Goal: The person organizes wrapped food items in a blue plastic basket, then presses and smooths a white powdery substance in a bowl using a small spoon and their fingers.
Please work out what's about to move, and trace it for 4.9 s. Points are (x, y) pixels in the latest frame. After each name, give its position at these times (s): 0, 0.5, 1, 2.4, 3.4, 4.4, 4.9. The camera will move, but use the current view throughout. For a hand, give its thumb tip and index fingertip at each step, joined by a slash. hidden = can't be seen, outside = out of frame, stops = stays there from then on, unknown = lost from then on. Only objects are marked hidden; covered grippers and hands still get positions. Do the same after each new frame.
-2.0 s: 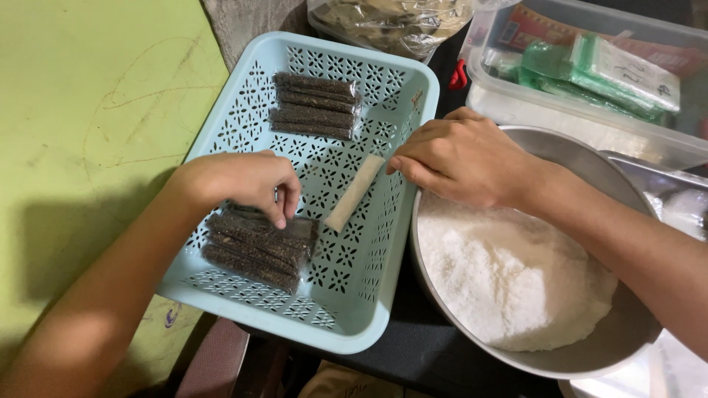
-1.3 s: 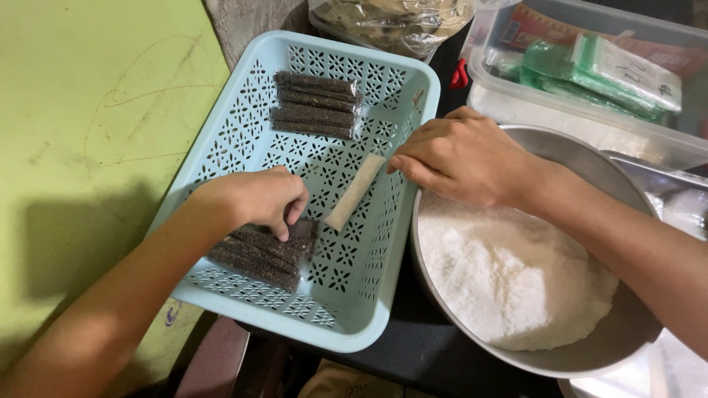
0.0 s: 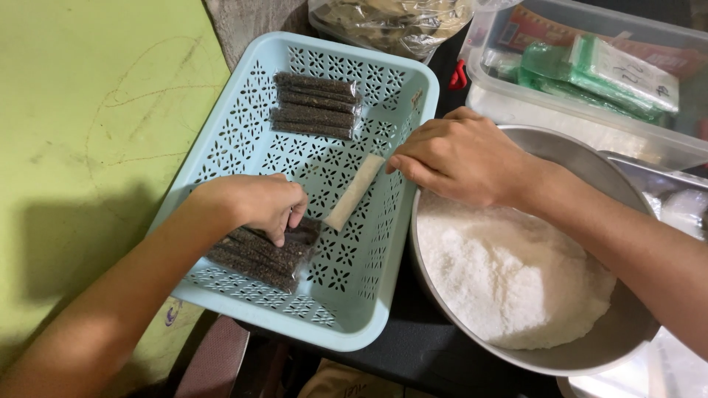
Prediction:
dark wrapped stick packet: (312, 117) (312, 117) (312, 117) (312, 117) (314, 121) (269, 223) (269, 218)
left hand: (272, 245)/(282, 227) (276, 246)/(276, 236) (283, 251)/(281, 235) (303, 160)/(309, 161) (303, 134)/(304, 121) (270, 226)/(270, 217) (286, 188)/(292, 184)
right hand: (391, 161)/(409, 178) (391, 161)/(401, 173) (392, 161)/(399, 172) (392, 161)/(402, 174) (393, 163)/(397, 169) (392, 163)/(397, 170) (393, 160)/(405, 174)

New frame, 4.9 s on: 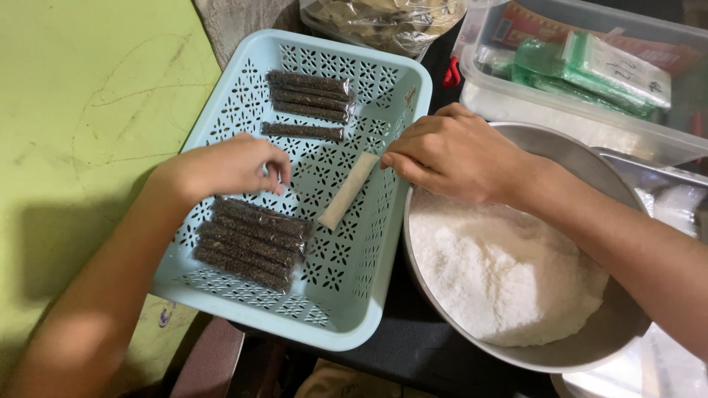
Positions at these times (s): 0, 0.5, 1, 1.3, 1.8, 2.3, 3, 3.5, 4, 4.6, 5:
dark wrapped stick packet: (303, 132) (310, 131) (308, 137) (282, 178) (272, 224) (264, 217) (264, 217) (264, 217) (264, 217) (264, 217) hidden
dark wrapped stick packet: (309, 81) (309, 81) (309, 81) (309, 81) (309, 81) (309, 81) (312, 84) (310, 93) (313, 96) (277, 202) (249, 241)
left hand: (279, 186)/(285, 182) (307, 136)/(312, 124) (300, 150)/(304, 141) (281, 190)/(286, 180) (244, 243)/(257, 233) (263, 201)/(268, 202) (296, 92)/(299, 79) (301, 101)/(304, 89) (299, 105)/(315, 75) (266, 206)/(268, 199) (232, 237)/(244, 238)
right hand: (384, 158)/(398, 171) (385, 158)/(397, 172) (383, 158)/(399, 173) (385, 159)/(396, 171) (384, 160)/(395, 171) (383, 158)/(396, 171) (385, 161)/(385, 164) (384, 162)/(386, 165) (384, 162)/(386, 165) (385, 158)/(393, 168) (386, 160)/(387, 167)

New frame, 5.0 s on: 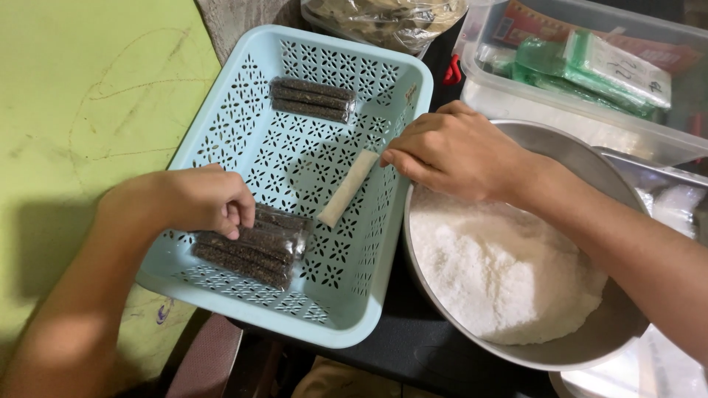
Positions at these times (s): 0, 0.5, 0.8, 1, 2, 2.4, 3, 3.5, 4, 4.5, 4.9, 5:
dark wrapped stick packet: (248, 238) (244, 247) (245, 254) (240, 251) stops
dark wrapped stick packet: (313, 88) (313, 88) (313, 88) (313, 88) (313, 100) (313, 104) (314, 106) (268, 230) (248, 236) (239, 238) stops
dark wrapped stick packet: (310, 109) (310, 109) (310, 109) (310, 109) (310, 109) (310, 109) (310, 109) (310, 109) (310, 109) (310, 109) (311, 127) (311, 127)
left hand: (231, 234)/(243, 235) (228, 243)/(236, 242) (235, 256)/(237, 254) (256, 240)/(251, 245) (298, 98)/(299, 100) (298, 116)/(304, 104) (303, 118)/(305, 112) (248, 234)/(256, 233) (237, 231)/(242, 226) (256, 217)/(261, 217) (294, 123)/(301, 127) (299, 123)/(306, 124)

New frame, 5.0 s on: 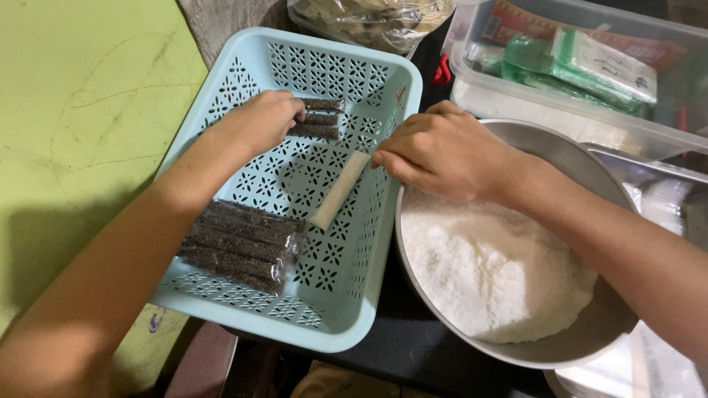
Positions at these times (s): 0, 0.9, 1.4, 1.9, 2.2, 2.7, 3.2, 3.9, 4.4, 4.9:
dark wrapped stick packet: (300, 129) (271, 182) (264, 207) (272, 186) (274, 184) (277, 184) (267, 209) stops
left hand: (290, 126)/(297, 126) (262, 180)/(271, 181) (255, 208)/(262, 206) (266, 185)/(267, 186) (270, 188)/(271, 184) (272, 190)/(272, 189) (259, 212)/(270, 205) (284, 219)/(286, 206) (283, 213)/(280, 203) (284, 206)/(288, 208)

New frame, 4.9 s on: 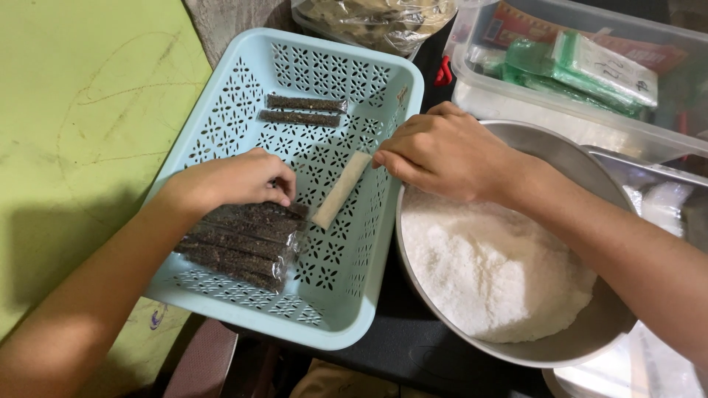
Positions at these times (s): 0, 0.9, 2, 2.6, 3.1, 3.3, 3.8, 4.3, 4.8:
dark wrapped stick packet: (300, 118) (304, 124) (297, 135) (306, 134) (264, 199) (264, 206) (265, 208) (265, 204) (266, 200)
left hand: (286, 205)/(290, 207) (302, 128)/(305, 125) (293, 143)/(299, 121) (306, 146)/(308, 137) (268, 201)/(273, 196) (264, 211)/(269, 205) (286, 221)/(287, 203) (291, 214)/(287, 203) (287, 211)/(288, 198)
right hand: (376, 159)/(380, 165) (376, 160)/(382, 166) (377, 156)/(398, 173) stops

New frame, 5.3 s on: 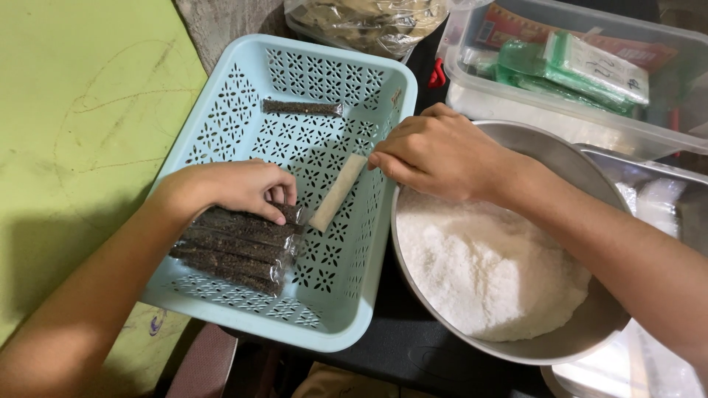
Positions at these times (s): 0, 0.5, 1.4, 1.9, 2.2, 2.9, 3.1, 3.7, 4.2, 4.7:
dark wrapped stick packet: (302, 107) (302, 107) (306, 106) (309, 116) (303, 128) (255, 207) (256, 211) (261, 215) (261, 213) (269, 214)
left hand: (283, 224)/(291, 198) (272, 222)/(273, 208) (298, 99)/(306, 101) (309, 126)/(306, 119) (300, 138)/(298, 131) (243, 206)/(248, 200) (245, 213)/(254, 209) (252, 222)/(266, 211) (266, 215)/(263, 217) (318, 188)/(315, 180)
right hand: (373, 157)/(392, 175) (371, 157)/(390, 174) (376, 158)/(393, 174) (376, 158)/(394, 175) (373, 160)/(396, 177) (373, 163)/(378, 169) stops

